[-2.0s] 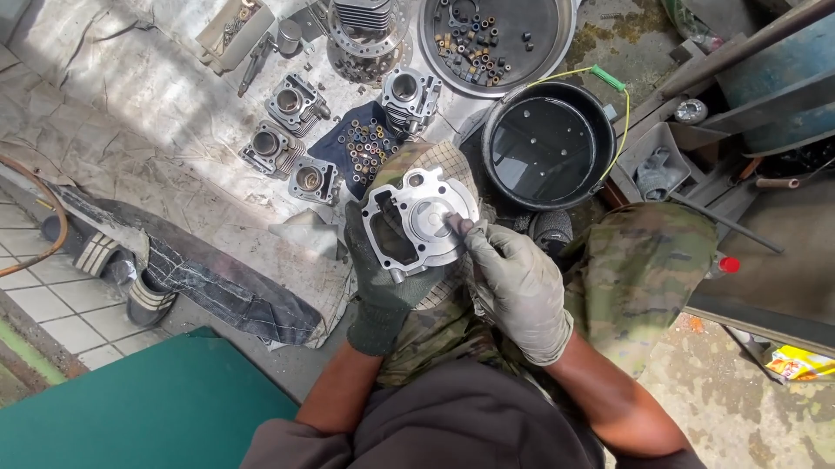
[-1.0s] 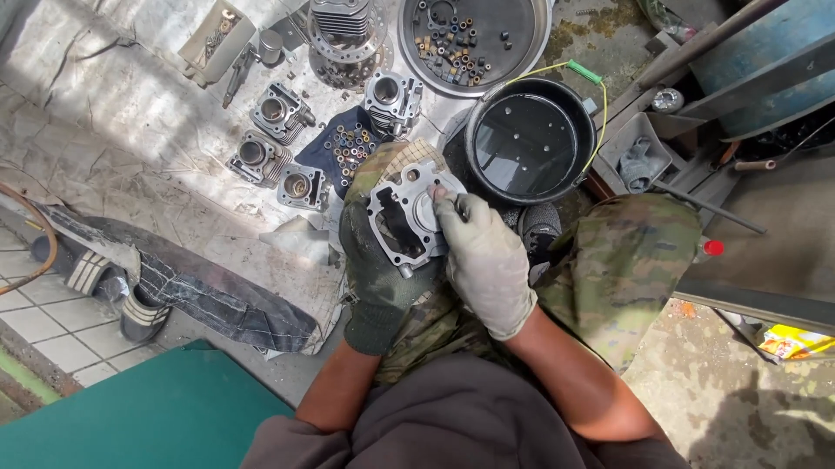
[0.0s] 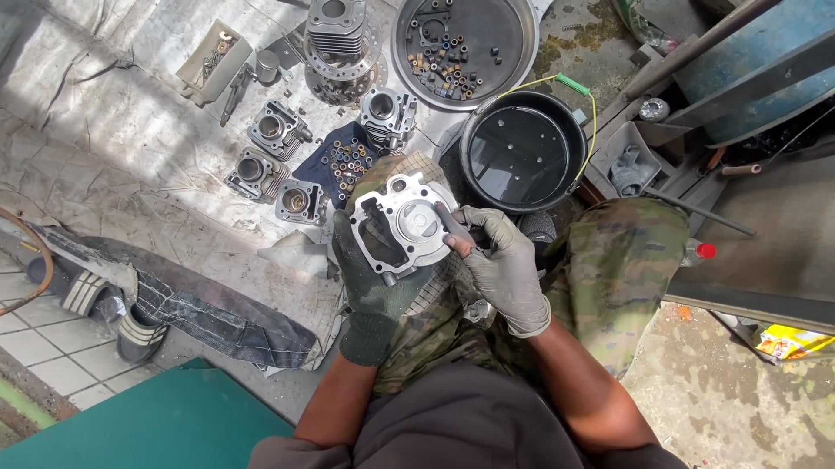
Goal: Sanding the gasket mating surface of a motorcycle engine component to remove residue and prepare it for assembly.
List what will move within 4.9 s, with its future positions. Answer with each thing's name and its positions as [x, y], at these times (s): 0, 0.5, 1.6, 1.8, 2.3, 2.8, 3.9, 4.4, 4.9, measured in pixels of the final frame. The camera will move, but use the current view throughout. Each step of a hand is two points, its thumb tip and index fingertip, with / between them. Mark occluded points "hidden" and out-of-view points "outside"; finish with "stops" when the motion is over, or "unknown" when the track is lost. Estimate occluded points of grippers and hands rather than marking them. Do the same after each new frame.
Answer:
folded reddish sandpaper: [451, 223] [464, 215] [473, 225] [477, 233] [489, 240] [436, 221] [445, 223] [441, 229] [434, 226]
left hand: [379, 272]/[334, 251] [375, 282]/[330, 258] [382, 284]/[338, 256] [381, 285]/[336, 256] [414, 254]/[362, 220] [415, 252]/[358, 218] [424, 231]/[380, 199] [404, 223]/[368, 196] [412, 222]/[374, 187]
right hand: [442, 238]/[456, 216] [477, 221]/[471, 204] [463, 227]/[472, 216] [473, 226]/[481, 213] [473, 233]/[489, 232] [426, 251]/[427, 230] [435, 275]/[425, 234] [425, 273]/[419, 239] [404, 292]/[409, 236]

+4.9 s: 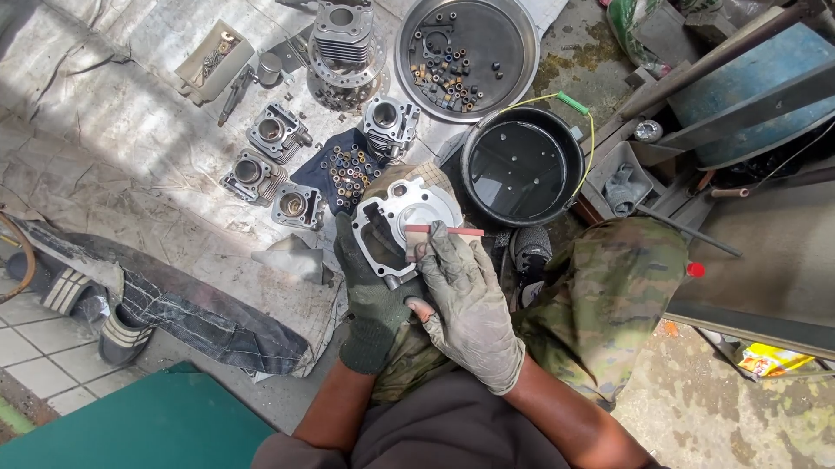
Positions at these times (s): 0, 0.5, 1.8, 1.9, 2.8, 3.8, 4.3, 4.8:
silver engine cylinder block with piston: [407, 229] [408, 220] [433, 226] [431, 232] [428, 225] [423, 229] [434, 227] [434, 229]
folded reddish sandpaper: [441, 238] [441, 218] [452, 192] [452, 223] [454, 222] [462, 218] [464, 200] [468, 222]
left hand: [419, 234]/[384, 198] [394, 243]/[386, 222] [435, 270]/[417, 242] [436, 271]/[415, 244] [451, 249]/[410, 232] [438, 259]/[405, 244] [405, 233]/[400, 217] [441, 239]/[412, 234]
right hand: [409, 303]/[416, 248] [411, 288]/[419, 232] [424, 258]/[446, 199] [421, 280]/[443, 221] [432, 241]/[442, 203] [421, 277]/[436, 222] [420, 267]/[443, 210] [422, 282]/[444, 222]

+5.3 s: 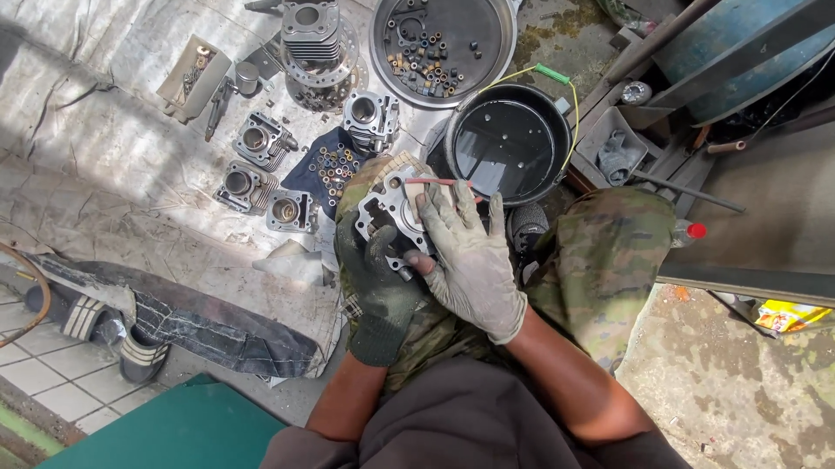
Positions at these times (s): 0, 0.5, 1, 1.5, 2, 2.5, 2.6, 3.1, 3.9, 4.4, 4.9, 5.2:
folded reddish sandpaper: [434, 189] [429, 187] [433, 225] [428, 189] [443, 213] [444, 206] [439, 187] [443, 219] [433, 214] [429, 184] [445, 219] [426, 188]
right hand: [405, 264]/[420, 202] [406, 257]/[419, 197] [402, 291]/[406, 229] [407, 260]/[416, 200] [405, 280]/[421, 217] [407, 273]/[422, 211] [408, 260]/[426, 199] [399, 284]/[416, 222] [403, 287]/[405, 229] [402, 257]/[411, 197] [402, 287]/[419, 225] [411, 243]/[412, 196]

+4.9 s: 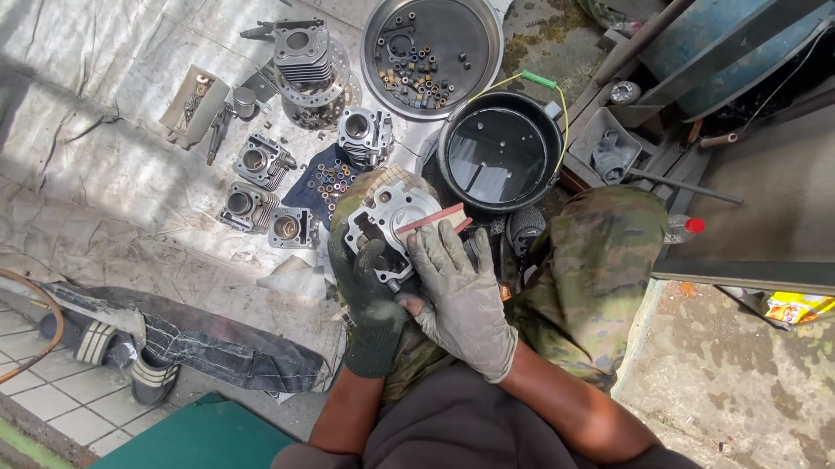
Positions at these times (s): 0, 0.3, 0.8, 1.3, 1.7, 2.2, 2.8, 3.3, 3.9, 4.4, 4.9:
folded reddish sandpaper: [434, 223] [414, 193] [456, 214] [419, 193] [426, 193] [427, 220] [426, 223] [426, 200] [426, 226] [444, 217] [418, 239]
left hand: [438, 211]/[390, 212] [440, 226]/[389, 229] [428, 241]/[376, 240] [397, 248]/[386, 242] [397, 251]/[383, 243] [402, 262]/[379, 241] [405, 260]/[381, 235] [374, 275]/[356, 258] [372, 279]/[353, 262] [370, 282]/[349, 266] [404, 258]/[374, 236]
right hand: [395, 292]/[409, 230] [402, 249]/[401, 201] [454, 219]/[452, 218] [406, 263]/[406, 204] [400, 262]/[419, 204] [402, 283]/[407, 230] [406, 283]/[408, 235] [405, 267]/[408, 216] [405, 282]/[411, 234] [441, 239]/[434, 222] [406, 299]/[414, 235]

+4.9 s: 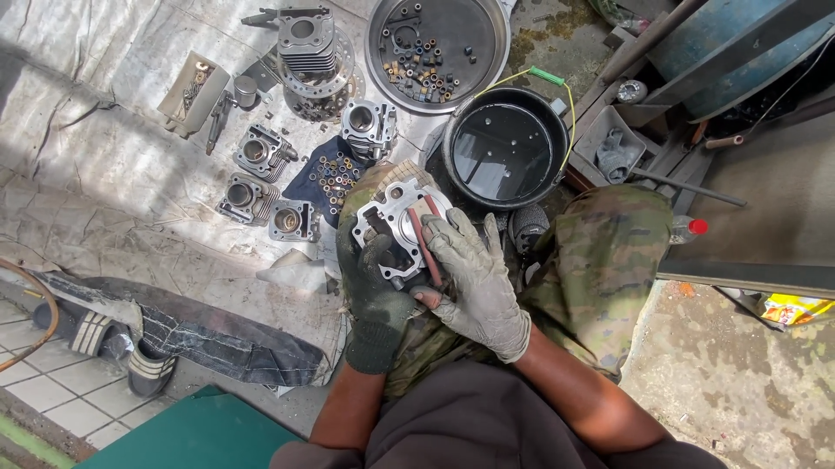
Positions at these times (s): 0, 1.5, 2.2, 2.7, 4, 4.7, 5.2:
folded reddish sandpaper: [427, 238] [408, 189] [408, 209] [397, 182] [415, 233] [412, 220] [419, 182]
left hand: [412, 257]/[382, 234] [407, 240]/[391, 223] [405, 231]/[383, 221] [409, 229]/[384, 220] [418, 226]/[384, 222] [409, 242]/[367, 229] [415, 242]/[377, 231]
right hand: [413, 298]/[422, 234] [392, 251]/[405, 188] [406, 268]/[410, 206] [394, 256]/[401, 189] [404, 300]/[416, 232] [399, 280]/[410, 212] [408, 246]/[424, 182]

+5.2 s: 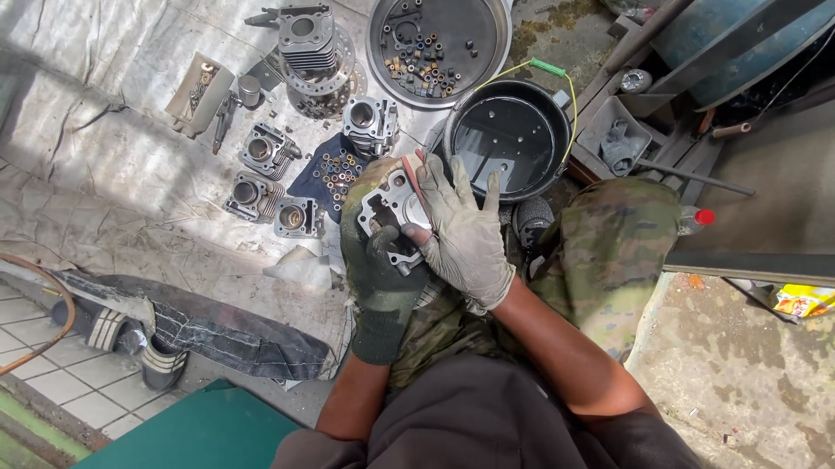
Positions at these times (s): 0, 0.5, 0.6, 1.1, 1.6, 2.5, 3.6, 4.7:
folded reddish sandpaper: [414, 176] [421, 216] [418, 204] [394, 183] [403, 179] [418, 218] [417, 209] [450, 196]
left hand: [412, 236]/[374, 225] [418, 227]/[380, 216] [418, 227]/[381, 219] [420, 238]/[385, 231] [422, 238]/[385, 232] [406, 207]/[388, 216] [405, 238]/[385, 232] [418, 230]/[379, 231]
right hand: [404, 239]/[419, 175] [407, 272]/[422, 207] [402, 269]/[416, 202] [390, 250]/[398, 185] [395, 249]/[403, 187] [405, 276]/[416, 208] [403, 269]/[416, 204] [455, 223]/[457, 197]

